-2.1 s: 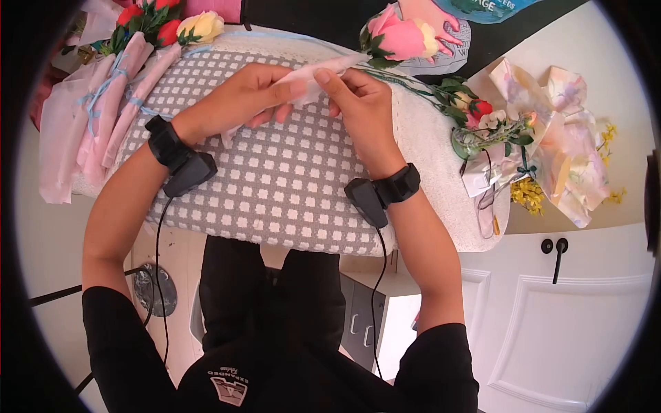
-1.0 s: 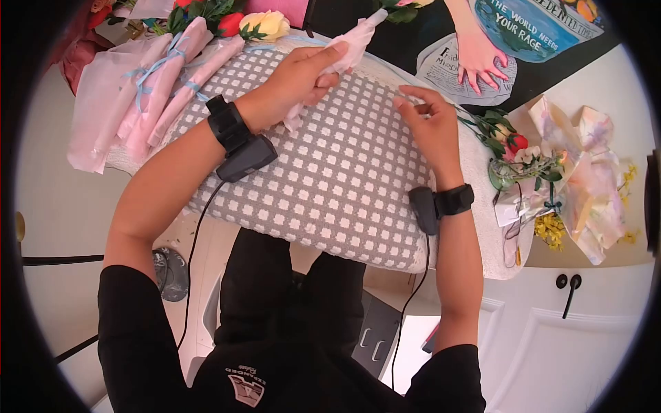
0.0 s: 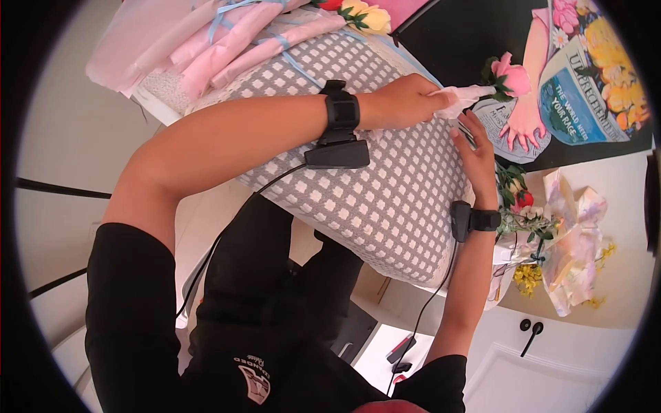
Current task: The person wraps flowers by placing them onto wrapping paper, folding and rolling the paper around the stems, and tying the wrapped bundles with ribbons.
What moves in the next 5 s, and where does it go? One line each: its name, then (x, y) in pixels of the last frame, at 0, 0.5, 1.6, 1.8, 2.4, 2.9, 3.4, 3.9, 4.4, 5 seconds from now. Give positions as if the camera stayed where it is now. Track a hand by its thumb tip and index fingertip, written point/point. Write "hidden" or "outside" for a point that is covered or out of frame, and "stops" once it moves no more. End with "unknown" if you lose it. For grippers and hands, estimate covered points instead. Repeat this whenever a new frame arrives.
pink and cream roses wrapped in pink paper: (456, 99) (457, 88) (450, 110) (456, 115) (455, 125) (453, 128) (455, 126) (440, 137) (420, 156) (410, 159)
light blue ribbon: (426, 70) (426, 70) (462, 145) (463, 153) (467, 161) (465, 165) (463, 160) (462, 121) (464, 150) (453, 163)
left hand: (452, 98)/(439, 116) (451, 87)/(440, 107) (449, 106)/(447, 124) (453, 112)/(448, 128) (455, 98)/(455, 134) (448, 114)/(450, 124) (447, 104)/(448, 115) (450, 115)/(448, 120) (449, 151)/(446, 150) (436, 153)/(439, 151)
right hand: (453, 134)/(459, 117) (445, 111)/(447, 99) (459, 127)/(442, 133) (459, 129)/(440, 140) (462, 134)/(450, 140) (465, 137)/(449, 144) (464, 133)/(448, 139) (448, 142)/(437, 149) (427, 165)/(431, 174) (481, 138)/(472, 144)

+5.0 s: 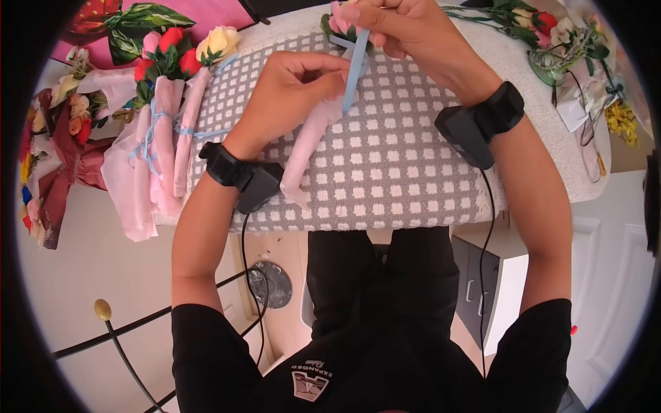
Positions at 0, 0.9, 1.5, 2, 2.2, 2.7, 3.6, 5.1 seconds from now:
pink and cream roses wrapped in pink paper: (325, 112) (336, 92) (347, 81) (334, 78) (333, 79) (326, 75) (325, 78) (117, 101)
light blue ribbon: (354, 74) (334, 62) (341, 53) (334, 52) (335, 53) (331, 58) (328, 69) (105, 128)
left hand: (343, 78)/(352, 70) (322, 46)/(336, 49) (322, 45)/(337, 42) (309, 38)/(326, 41) (306, 40)/(322, 45) (287, 35)/(303, 36) (310, 50)/(316, 69) (114, 120)/(115, 110)
right hand: (347, 18)/(356, 32) (346, 68)/(356, 67) (346, 61)/(347, 53) (338, 68)/(350, 66) (337, 67)/(352, 66) (338, 70)/(354, 71) (335, 72)/(346, 73) (358, 9)/(365, 35)

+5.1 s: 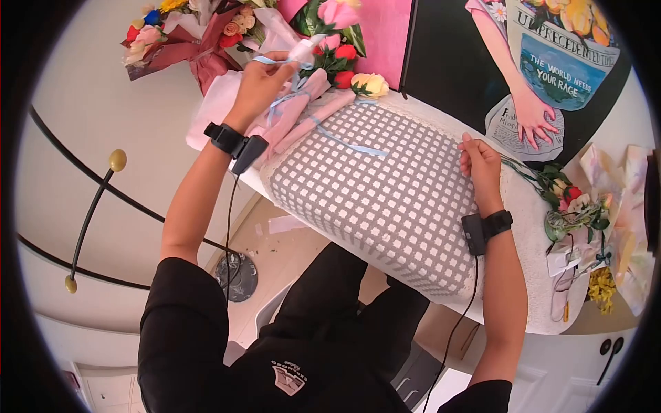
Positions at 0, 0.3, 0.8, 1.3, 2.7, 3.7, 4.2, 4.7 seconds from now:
pink and cream roses wrapped in pink paper: (297, 57) (294, 90) (303, 92) stops
light blue ribbon: (284, 64) (294, 99) (300, 102) stops
pink wrapping paper sheet: (215, 108) (215, 108) (223, 110) (216, 118) (420, 120) (427, 184) (452, 201) (452, 201)
left hand: (296, 68)/(297, 62) (280, 107)/(274, 90) (198, 123)/(194, 136) (186, 130)/(181, 130) (358, 109)/(355, 95) (372, 142)/(380, 130) (56, 182)/(59, 183) unknown
right hand: (466, 136)/(460, 151) (463, 138)/(457, 154) (459, 138)/(455, 154) (457, 140)/(454, 155) (505, 132)/(491, 125) (513, 157)/(517, 163) (531, 147)/(525, 153) (532, 148)/(526, 155)

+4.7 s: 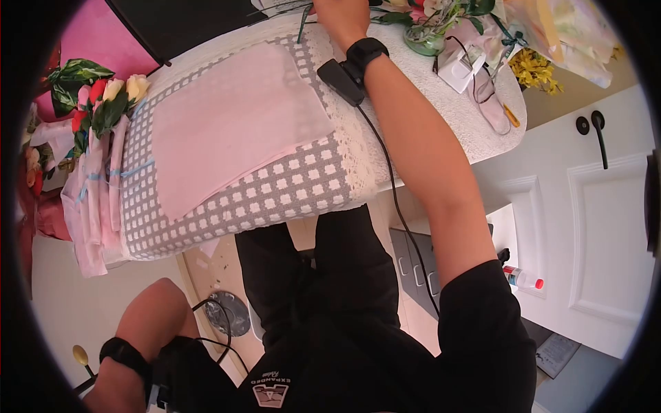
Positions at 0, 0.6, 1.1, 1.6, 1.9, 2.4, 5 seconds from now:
bunch of red and yellow roses: (380, 8) hidden hidden hidden hidden hidden (271, 17)
right hand: outside outside outside (295, 2)/outside outside/(313, 1) (322, 5)/(333, 11) outside

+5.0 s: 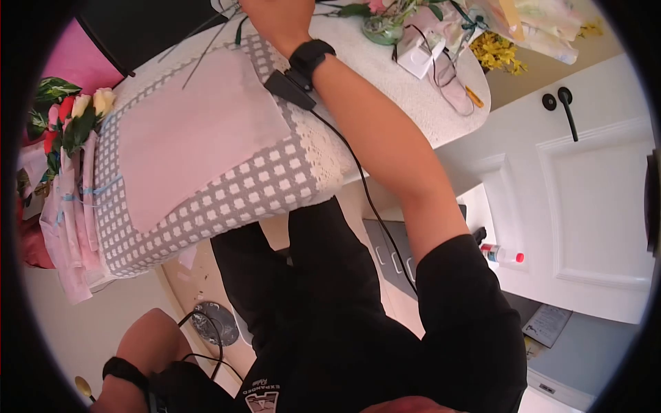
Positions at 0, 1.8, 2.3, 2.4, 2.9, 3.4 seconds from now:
bunch of red and yellow roses: (229, 19) hidden (225, 65) (223, 65) (205, 76) (205, 76)

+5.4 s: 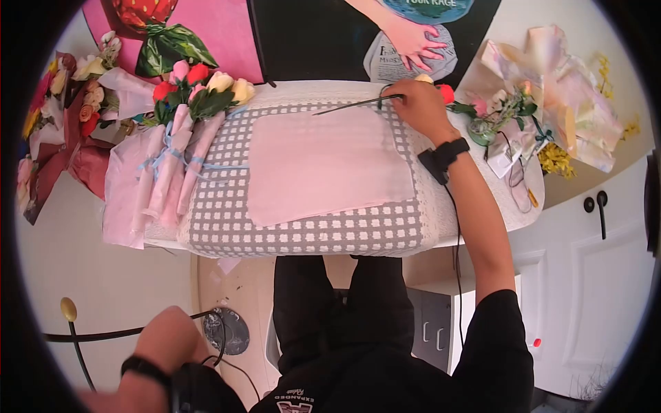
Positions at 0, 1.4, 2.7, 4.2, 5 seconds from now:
pink wrapping paper sheet: (328, 165) (328, 165) (328, 165) (333, 179) (334, 184)
bunch of red and yellow roses: hidden (407, 85) (423, 75) (340, 121) (328, 119)

